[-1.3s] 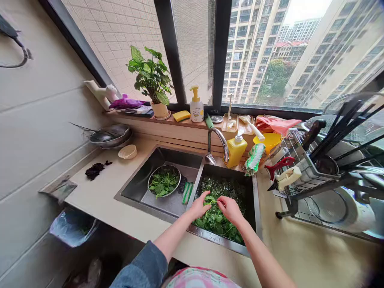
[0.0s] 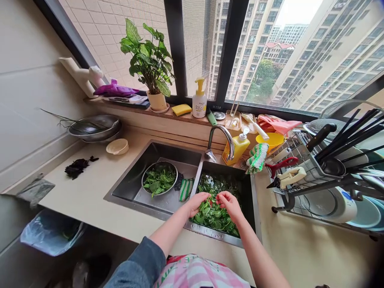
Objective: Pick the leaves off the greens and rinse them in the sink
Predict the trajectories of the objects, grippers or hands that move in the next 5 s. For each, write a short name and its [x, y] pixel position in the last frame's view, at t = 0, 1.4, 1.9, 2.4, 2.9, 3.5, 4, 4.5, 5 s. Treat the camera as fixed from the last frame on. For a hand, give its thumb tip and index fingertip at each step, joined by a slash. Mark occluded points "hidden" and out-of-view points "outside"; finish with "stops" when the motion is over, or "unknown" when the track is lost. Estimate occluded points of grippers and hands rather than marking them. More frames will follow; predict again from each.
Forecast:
pile of leafy greens: [218, 208] [218, 208] [218, 208] [218, 200] stops
handful of leafy greens: [210, 205] [209, 206] [196, 202] [198, 205] [211, 198] [209, 206] [209, 209] [195, 202] [195, 202]
left hand: [210, 194]/[211, 197] [211, 208]/[212, 208] [202, 202]/[201, 204] [206, 205]/[203, 205] [214, 201]/[217, 195] [211, 209]/[213, 206] [211, 210]/[213, 209] [201, 202]/[200, 197] [200, 201]/[200, 197]
right hand: [219, 195]/[218, 198] [214, 207]/[213, 210] [219, 201]/[221, 205] [218, 209]/[221, 211] [217, 206]/[215, 207] [217, 207]/[215, 211] [223, 202]/[221, 201] [217, 200]/[214, 198] [220, 202]/[220, 203]

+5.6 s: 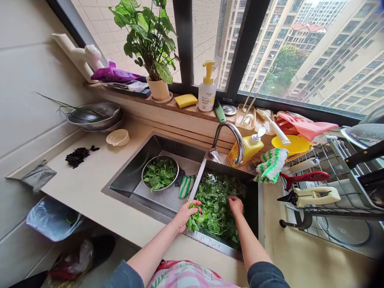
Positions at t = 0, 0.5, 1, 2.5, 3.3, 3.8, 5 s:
handful of leafy greens: [194, 213] [197, 208] [211, 209] [209, 205] [175, 194] [173, 202] [193, 206]
left hand: [200, 209]/[200, 204] [204, 208]/[204, 204] [212, 213]/[213, 208] [213, 209]/[215, 210] [170, 182]/[169, 187] [171, 188]/[170, 193] [199, 211]/[199, 205]
right hand: [231, 198]/[230, 199] [232, 204]/[233, 208] [219, 213]/[219, 215] [217, 202]/[218, 208] [188, 198]/[192, 195] [187, 195]/[186, 199] [200, 210]/[200, 215]

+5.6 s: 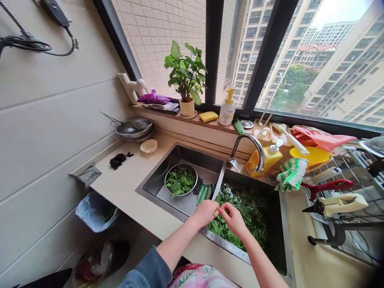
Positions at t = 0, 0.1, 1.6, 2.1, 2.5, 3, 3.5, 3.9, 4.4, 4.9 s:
handful of leafy greens: [217, 212] [214, 211] [164, 177] hidden hidden hidden hidden hidden hidden hidden
left hand: [217, 211]/[218, 212] [215, 210]/[215, 212] [163, 176]/[165, 176] unknown
right hand: [220, 209]/[222, 213] [218, 210]/[219, 214] [171, 200]/[175, 205] [81, 209]/[82, 205] [206, 199]/[205, 197] [240, 228]/[236, 216] [248, 224]/[244, 216] [242, 220]/[244, 214] [243, 226]/[245, 229] [246, 221]/[246, 221]

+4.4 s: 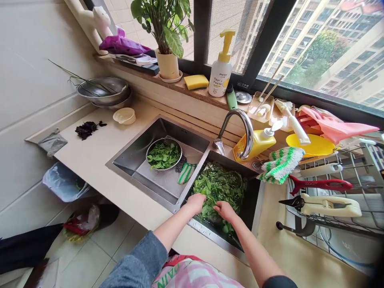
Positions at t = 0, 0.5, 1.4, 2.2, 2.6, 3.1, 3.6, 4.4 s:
small leafy green sprig: hidden [215, 199] [216, 199] [208, 198] [213, 194] [210, 193] [198, 190] hidden
left hand: [200, 209]/[206, 201] [210, 200]/[213, 200] [209, 197]/[210, 197] [210, 193]/[208, 192] [211, 197]/[210, 196] [206, 193]/[205, 192] [202, 188]/[200, 188] [205, 188]/[205, 189]
right hand: [218, 207]/[219, 210] [220, 206]/[220, 205] [211, 204]/[208, 205] [212, 203]/[210, 203] [213, 201]/[212, 203] [210, 200]/[208, 199] unknown

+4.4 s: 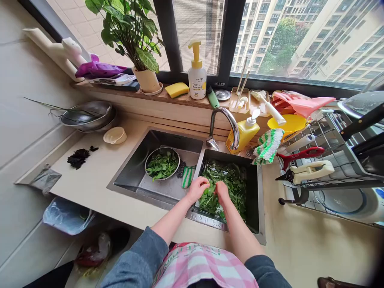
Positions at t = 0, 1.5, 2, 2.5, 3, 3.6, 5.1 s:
left hand: [208, 185]/[208, 186] [196, 190]/[195, 190] [190, 193]/[190, 193] [194, 199]/[194, 200] [211, 196]/[215, 196] [207, 190]/[206, 191] [213, 201]/[213, 205]
right hand: [215, 185]/[212, 188] [214, 195]/[214, 197] [215, 190]/[214, 189] [201, 192]/[202, 193] [213, 196]/[214, 201] [223, 190]/[220, 188] [220, 195]/[219, 198]

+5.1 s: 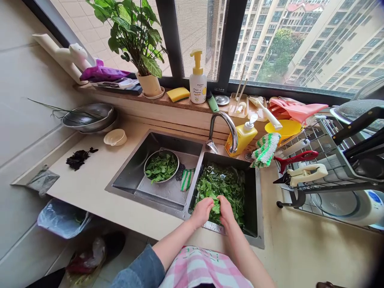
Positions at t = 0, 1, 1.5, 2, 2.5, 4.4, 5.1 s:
bunch of leafy green stems: [212, 200] [197, 192] [196, 190] [171, 195] [150, 187] hidden hidden
left hand: [212, 203]/[211, 207] [191, 208]/[192, 207] [191, 203]/[194, 201] [176, 193]/[176, 199] [151, 183]/[150, 190] unknown
right hand: [218, 197]/[217, 200] [202, 180]/[203, 183] [200, 177]/[201, 179] [175, 193]/[174, 190] [153, 187]/[154, 191] [212, 209]/[211, 206] [227, 194]/[225, 194]

